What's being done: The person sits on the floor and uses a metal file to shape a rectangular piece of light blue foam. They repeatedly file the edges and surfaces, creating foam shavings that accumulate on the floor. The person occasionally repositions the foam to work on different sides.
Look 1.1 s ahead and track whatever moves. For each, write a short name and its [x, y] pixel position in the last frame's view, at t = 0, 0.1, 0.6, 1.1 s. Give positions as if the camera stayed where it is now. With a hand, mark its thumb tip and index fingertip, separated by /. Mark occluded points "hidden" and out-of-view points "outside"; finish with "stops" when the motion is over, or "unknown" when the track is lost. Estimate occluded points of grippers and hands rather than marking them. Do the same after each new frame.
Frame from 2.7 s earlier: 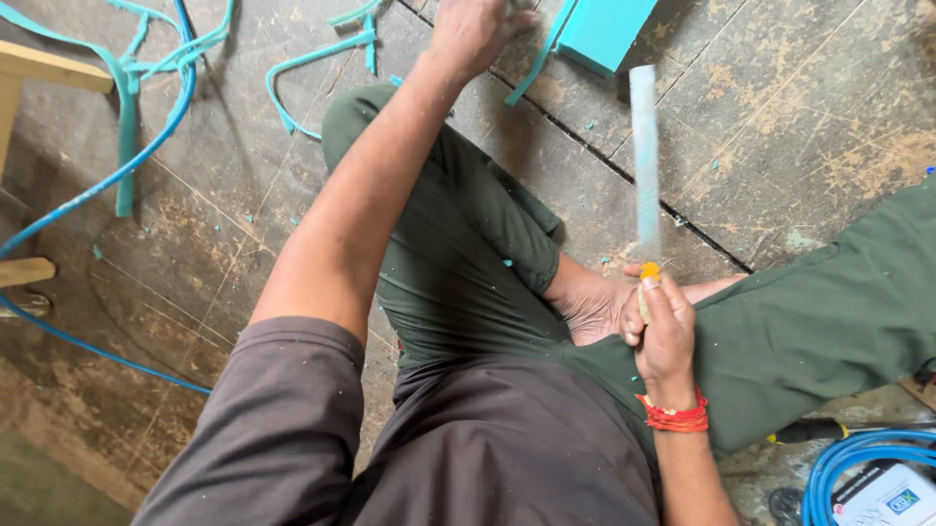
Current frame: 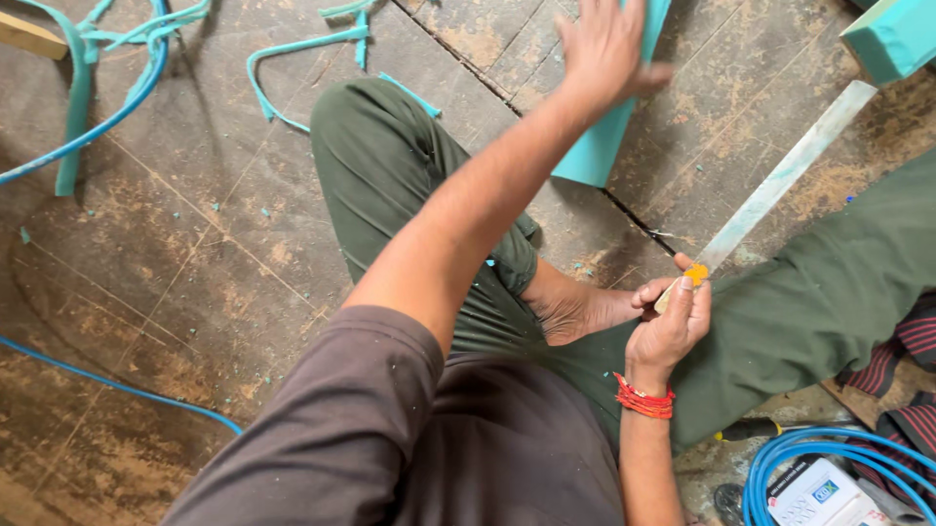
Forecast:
long metal file with yellow handle: [771, 187] [768, 190] [720, 63] [623, 25]
long rectangular light blue foam piece: [617, 80] [628, 84] [634, 93] hidden
left hand: [660, 86]/outside [655, 94]/outside [650, 198]/[615, 129] unknown
right hand: [690, 280]/[680, 258] [688, 278]/[677, 257] [696, 129]/[680, 110] [625, 54]/[606, 48]

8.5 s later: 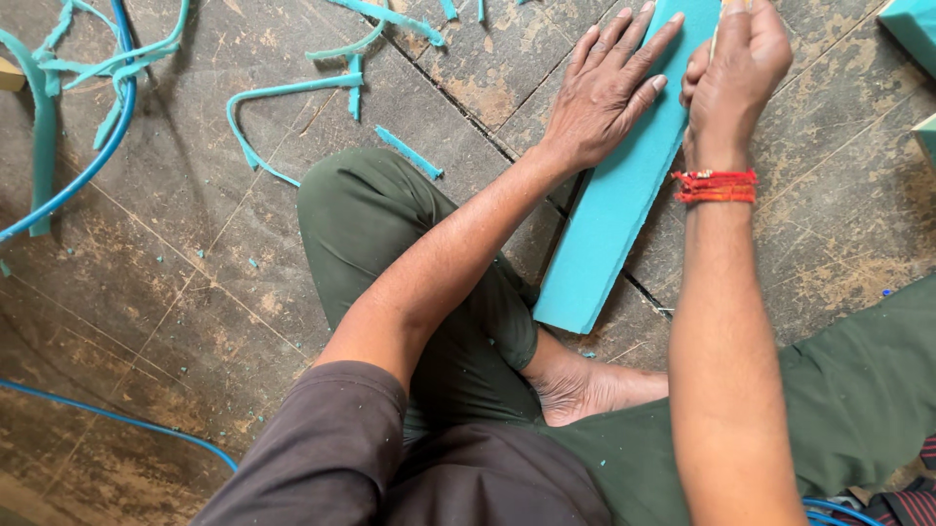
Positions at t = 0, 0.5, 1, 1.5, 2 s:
long metal file with yellow handle: [730, 12] [716, 30] [708, 41] [705, 42] [702, 53]
left hand: [660, 80]/[672, 20] [659, 78]/[661, 10] [654, 79]/[664, 17] [655, 77]/[655, 11] [653, 76]/[646, 16]
right hand: outside/[717, 14] [709, 51]/[692, 37] [697, 71]/[681, 54] stops

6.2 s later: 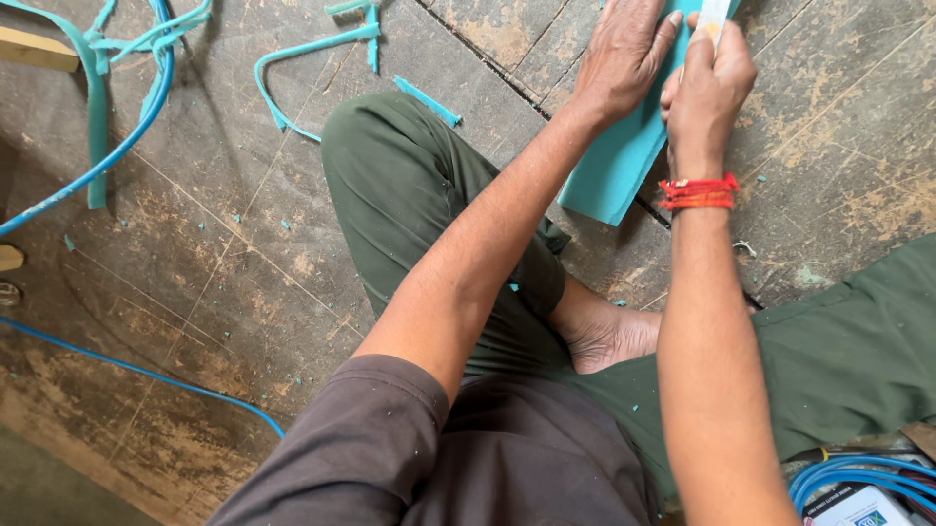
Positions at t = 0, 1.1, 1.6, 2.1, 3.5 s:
long metal file with yellow handle: [712, 16] [700, 31] [696, 43] [681, 76] [675, 83]
right hand: [705, 29]/[686, 22] [693, 42]/[675, 34] [686, 60]/[670, 50] [667, 111]/[653, 99] [663, 106]/[648, 97]

